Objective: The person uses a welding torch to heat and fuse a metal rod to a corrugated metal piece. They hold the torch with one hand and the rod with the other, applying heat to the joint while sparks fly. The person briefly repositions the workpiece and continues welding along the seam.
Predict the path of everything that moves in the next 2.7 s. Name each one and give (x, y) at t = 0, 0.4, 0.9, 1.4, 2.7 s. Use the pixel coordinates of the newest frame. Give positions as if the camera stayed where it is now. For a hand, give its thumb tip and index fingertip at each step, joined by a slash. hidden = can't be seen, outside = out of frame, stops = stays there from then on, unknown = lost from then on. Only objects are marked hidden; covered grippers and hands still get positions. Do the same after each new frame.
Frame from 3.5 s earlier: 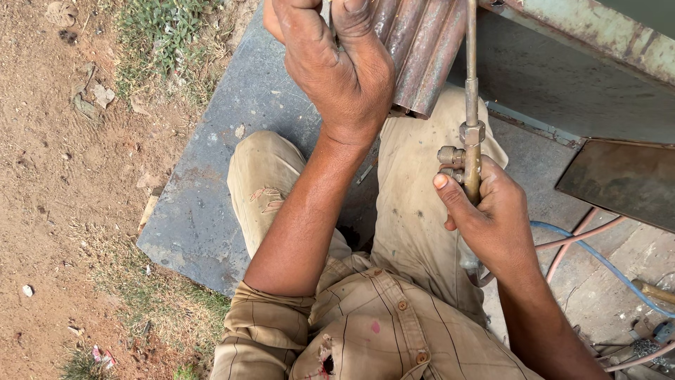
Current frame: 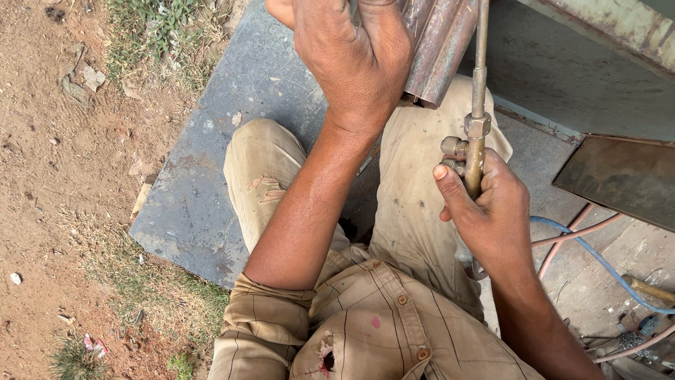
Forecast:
brass gas welding torch: (477, 126) (517, 150) (473, 186) (479, 186) (480, 203)
left hand: outside outside outside (355, 3)/(348, 1) (373, 71)/(353, 73)
right hand: (436, 166)/(447, 158) (469, 189)/(475, 178) (424, 241)/(438, 222) (429, 239)/(443, 223) (432, 252)/(446, 239)

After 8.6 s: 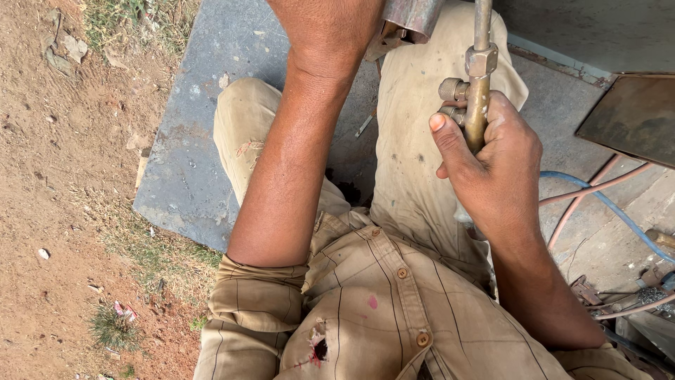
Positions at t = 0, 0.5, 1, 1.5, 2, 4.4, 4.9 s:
brass gas welding torch: (481, 60) (480, 59) (481, 55) (480, 51) (480, 50) (487, 44) (484, 43)
right hand: (432, 119)/(449, 109) (433, 118)/(449, 108) (432, 116)/(450, 114) (431, 115)/(448, 106) (429, 112)/(447, 108) (435, 106)/(450, 92) (429, 104)/(449, 91)

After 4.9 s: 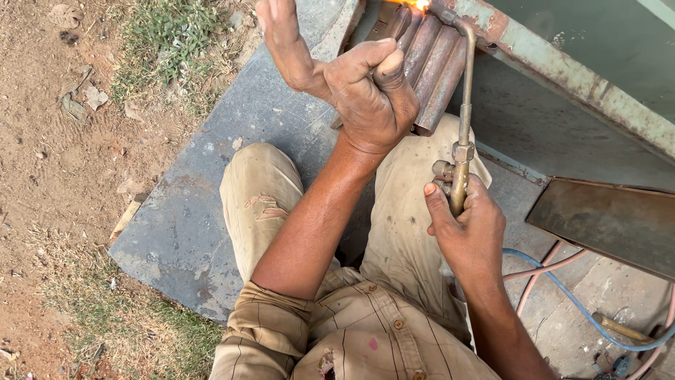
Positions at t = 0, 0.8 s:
left hand: (392, 50)/(379, 40) (386, 32)/(389, 42)

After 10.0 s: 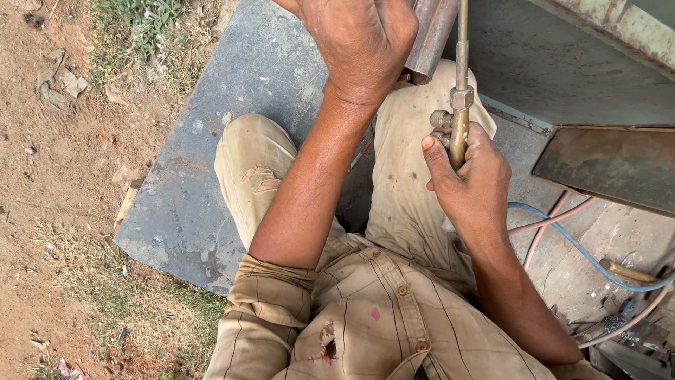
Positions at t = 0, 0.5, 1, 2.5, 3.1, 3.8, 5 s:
brass gas welding torch: (461, 97) (462, 98) (460, 96) (460, 95) (463, 97) (514, 116) (480, 129)
right hand: (424, 142)/(440, 135) (425, 142)/(439, 134) (425, 139)/(439, 135) (423, 137)/(439, 140) (426, 140)/(439, 135) (474, 159)/(473, 147) (452, 164)/(452, 161)

